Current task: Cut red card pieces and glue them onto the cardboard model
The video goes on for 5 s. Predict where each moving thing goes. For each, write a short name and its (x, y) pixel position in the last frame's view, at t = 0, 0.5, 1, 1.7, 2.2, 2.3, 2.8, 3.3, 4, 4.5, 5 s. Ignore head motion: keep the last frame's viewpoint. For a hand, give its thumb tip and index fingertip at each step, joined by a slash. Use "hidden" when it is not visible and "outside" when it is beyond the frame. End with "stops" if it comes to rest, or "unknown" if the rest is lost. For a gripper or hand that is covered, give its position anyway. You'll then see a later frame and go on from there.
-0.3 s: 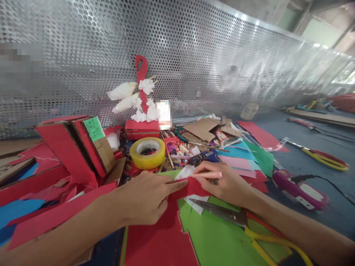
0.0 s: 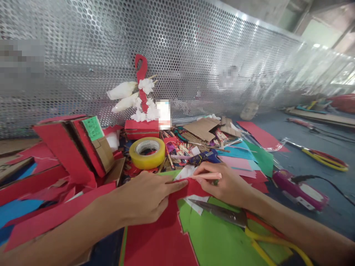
left hand: (165, 195)/(189, 183) (163, 196)/(189, 183) (164, 195)/(189, 183) (171, 193)/(188, 184) (175, 194)/(188, 185) (175, 194)/(189, 185) (175, 193)/(189, 184) (170, 191)/(187, 189) (162, 190)/(186, 188) (159, 191)/(186, 190) (164, 188)/(187, 190)
right hand: (201, 180)/(196, 181) (200, 181)/(195, 181) (199, 181)/(195, 182) (201, 183)/(197, 186) (201, 184)/(199, 190) (201, 184)/(199, 190) (202, 184)/(199, 188) (202, 186)/(198, 191) (203, 186)/(199, 193) (202, 186)/(198, 195) (199, 188)/(194, 194)

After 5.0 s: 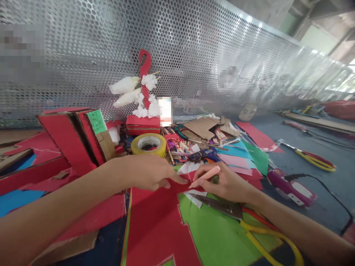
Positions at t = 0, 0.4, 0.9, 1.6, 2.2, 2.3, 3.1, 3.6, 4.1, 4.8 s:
pink pen: (205, 177) (206, 175) (202, 180) (201, 179) (195, 178) (196, 178) (190, 181) (189, 182) (183, 184) (177, 188)
left hand: (166, 182)/(187, 184) (167, 184)/(186, 183) (165, 185)/(183, 184) (163, 186)/(182, 181) (164, 186)/(183, 184) (164, 187)/(184, 184) (163, 190)/(181, 186) (161, 189)/(175, 190) stops
right hand: (199, 182)/(194, 188) (199, 180)/(193, 187) (197, 186)/(187, 190) (193, 187)/(186, 190) (193, 182)/(189, 183) (195, 182)/(190, 182) (187, 186)/(183, 185) (185, 187)/(180, 187) (180, 190)/(173, 190) (175, 194)/(169, 193)

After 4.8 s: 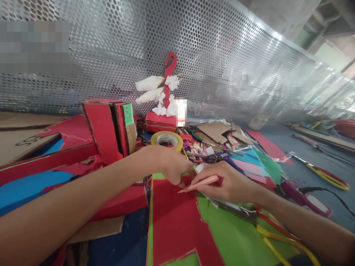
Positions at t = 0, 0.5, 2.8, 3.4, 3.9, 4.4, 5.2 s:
pink pen: (200, 184) (194, 186) (187, 185) (228, 168) hidden hidden hidden
left hand: (180, 185)/(190, 185) (179, 184)/(187, 182) (180, 181)/(185, 183) (180, 188)/(185, 174) (173, 188)/(172, 179) unknown
right hand: (198, 189)/(191, 188) (193, 194)/(184, 191) (186, 192)/(171, 188) (232, 174)/(241, 181) (242, 188)/(251, 194) (213, 191)/(202, 179) (221, 163)/(212, 156)

